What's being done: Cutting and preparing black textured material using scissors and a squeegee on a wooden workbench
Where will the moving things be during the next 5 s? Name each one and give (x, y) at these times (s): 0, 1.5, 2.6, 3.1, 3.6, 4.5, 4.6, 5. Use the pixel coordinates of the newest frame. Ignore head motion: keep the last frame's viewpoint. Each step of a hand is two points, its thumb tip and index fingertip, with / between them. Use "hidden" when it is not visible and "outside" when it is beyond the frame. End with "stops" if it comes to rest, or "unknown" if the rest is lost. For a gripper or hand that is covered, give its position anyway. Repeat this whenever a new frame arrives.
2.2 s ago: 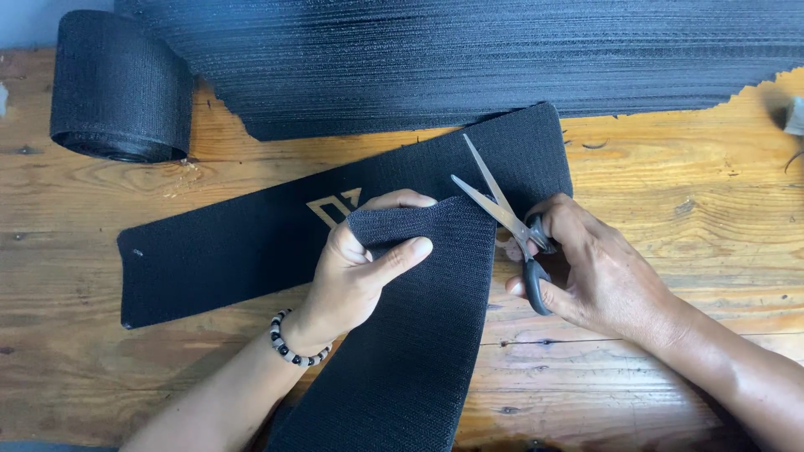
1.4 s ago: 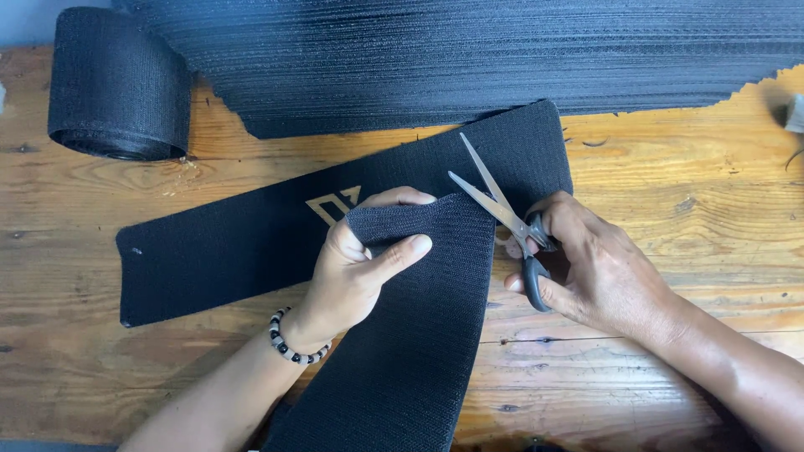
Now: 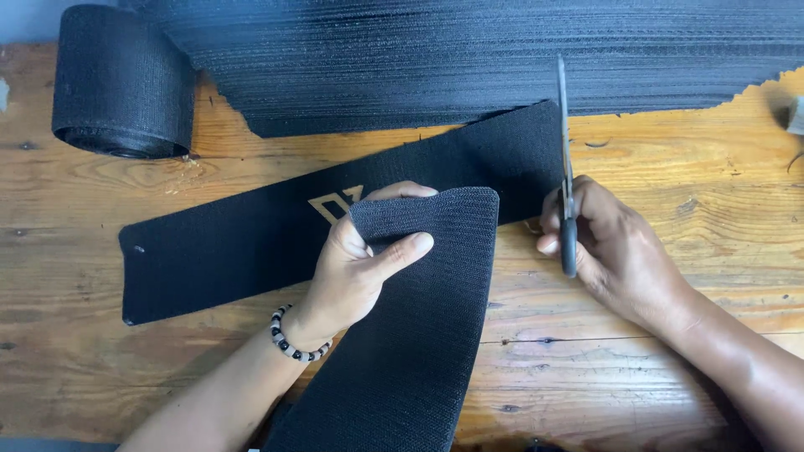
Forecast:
black-handled scissors: (567, 191) (547, 217) (544, 220) (542, 233) (526, 232) (524, 225) stops
plain black textured strip: (408, 320) (389, 319) (390, 323) stops
left hand: (426, 239)/(430, 198) (415, 225)/(425, 183) (419, 230)/(427, 183) (419, 231)/(431, 188) (418, 232)/(430, 195) (421, 235)/(432, 204) stops
right hand: (540, 240)/(559, 230) (534, 273)/(548, 252) (537, 274)/(551, 254) (539, 285)/(550, 267) (529, 292)/(546, 256) (526, 282)/(550, 248) (526, 282)/(552, 247) (527, 282)/(558, 245)

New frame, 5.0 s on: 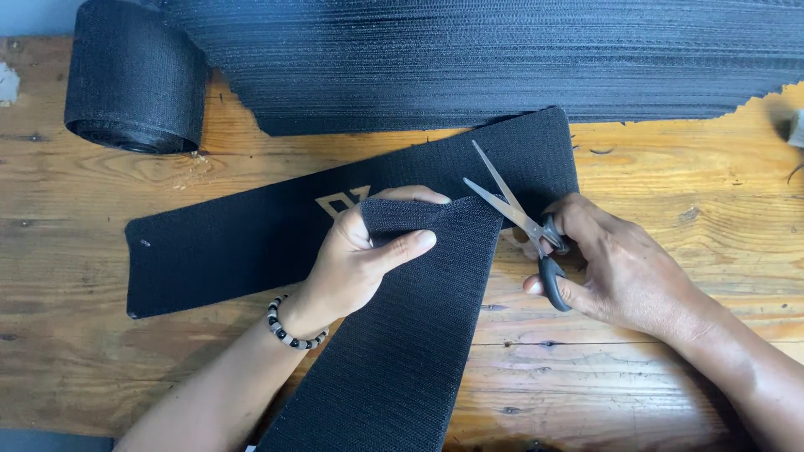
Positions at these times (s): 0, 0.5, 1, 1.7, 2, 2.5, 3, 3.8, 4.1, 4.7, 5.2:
black-handled scissors: (530, 227) (527, 227) (554, 219) (540, 228) (529, 233) (528, 230) (548, 220) (539, 227) (536, 230) (526, 236) (525, 232)
left hand: (429, 236)/(441, 206) (430, 236)/(442, 206) (429, 236)/(440, 198) (431, 234)/(439, 183) (431, 235)/(439, 191) (431, 238)/(439, 195) (433, 231)/(442, 189) (432, 231)/(431, 186) (431, 232)/(431, 183) (431, 231)/(435, 190) (432, 235)/(435, 195)
right hand: (531, 285)/(561, 250) (530, 283)/(558, 248) (549, 275)/(550, 264) (543, 285)/(545, 276) (528, 292)/(550, 264) (527, 292)/(542, 257) (541, 278)/(548, 270) (533, 280)/(544, 281) (535, 283)/(541, 280) (523, 297)/(550, 272) (521, 288)/(563, 252)

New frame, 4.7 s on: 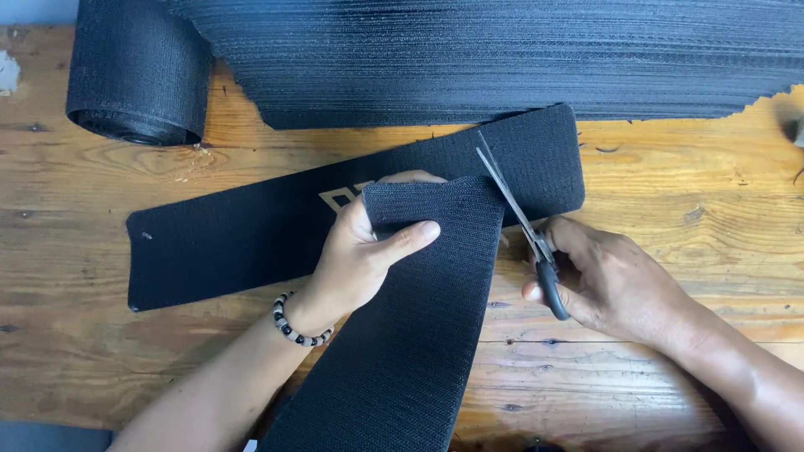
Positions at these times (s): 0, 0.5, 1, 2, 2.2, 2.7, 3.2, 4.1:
black-handled scissors: (529, 234) (528, 230) (529, 226) (530, 225) (558, 214) (561, 207) (545, 222) (528, 231)
right hand: (526, 295)/(553, 270) (523, 286)/(567, 250) (523, 284)/(567, 248) (524, 282)/(566, 244) (539, 277)/(560, 247) (553, 268)/(556, 262) (549, 285)/(541, 279) (530, 293)/(562, 261)

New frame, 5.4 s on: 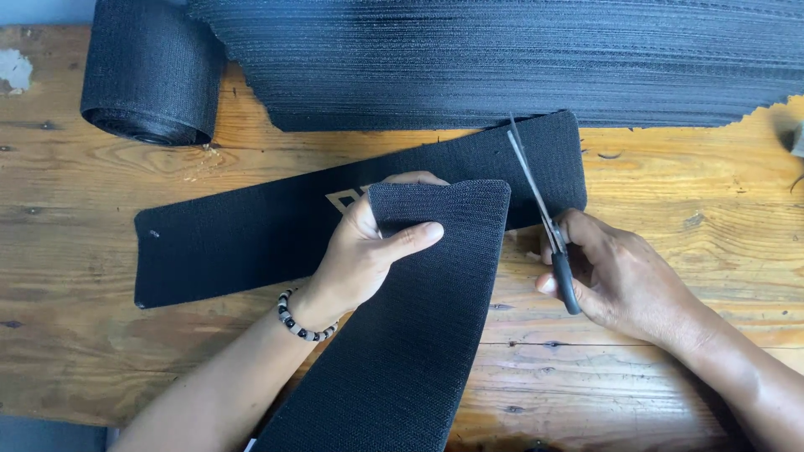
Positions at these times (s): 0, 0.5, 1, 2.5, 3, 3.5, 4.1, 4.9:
right hand: (535, 284)/(556, 262) (530, 291)/(558, 261) (541, 280)/(554, 263) (534, 286)/(562, 247) stops

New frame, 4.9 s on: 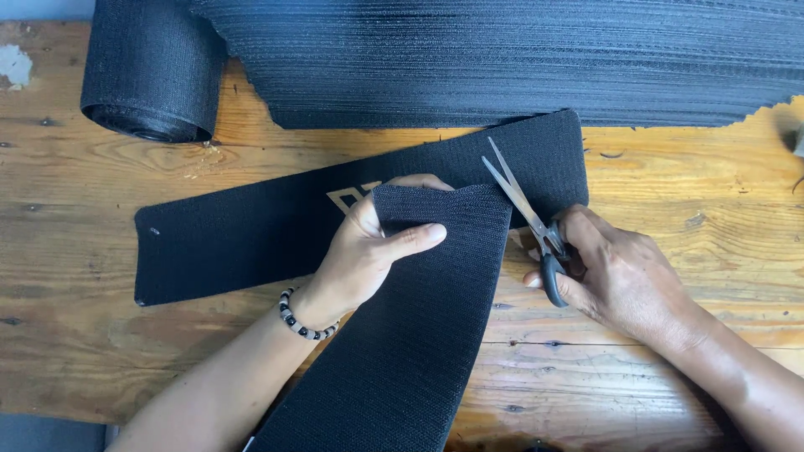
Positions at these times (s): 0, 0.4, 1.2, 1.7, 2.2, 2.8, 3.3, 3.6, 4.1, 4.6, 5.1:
black-handled scissors: (538, 227) (539, 225) (544, 226) (538, 228) (540, 227) (539, 226) (540, 225) (555, 216) (547, 222) (540, 229) (537, 230)
right hand: (532, 282)/(569, 249) (536, 275)/(577, 249) (536, 288)/(555, 253) (535, 284)/(573, 247) (536, 284)/(572, 247) (534, 285)/(573, 248) (535, 283)/(577, 248) (551, 270)/(583, 249) (537, 284)/(560, 256) (534, 290)/(566, 259) (535, 292)/(565, 261)

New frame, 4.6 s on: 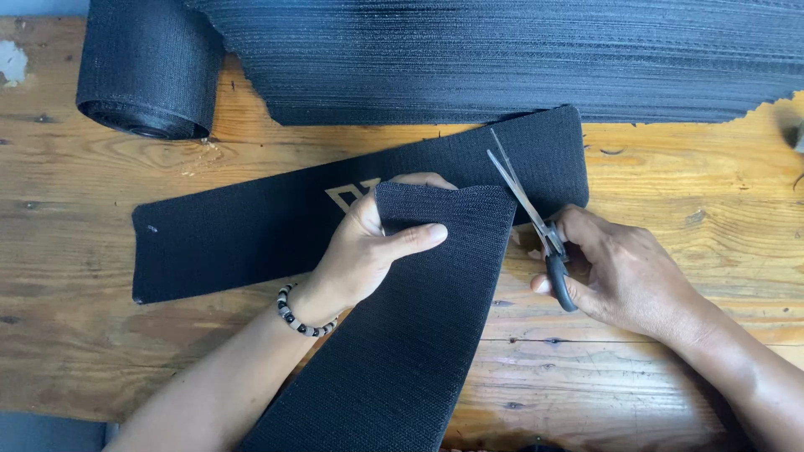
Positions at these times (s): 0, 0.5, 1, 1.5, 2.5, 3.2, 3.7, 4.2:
black-handled scissors: (540, 226) (537, 228) (548, 219) (540, 226) (538, 225) (539, 225) (540, 217) (556, 216)
right hand: (534, 287)/(566, 257) (534, 289)/(565, 259) (540, 279)/(565, 252) (535, 289)/(562, 258) (535, 288)/(561, 254) (535, 287)/(573, 257) (539, 277)/(576, 243) (555, 275)/(564, 275)

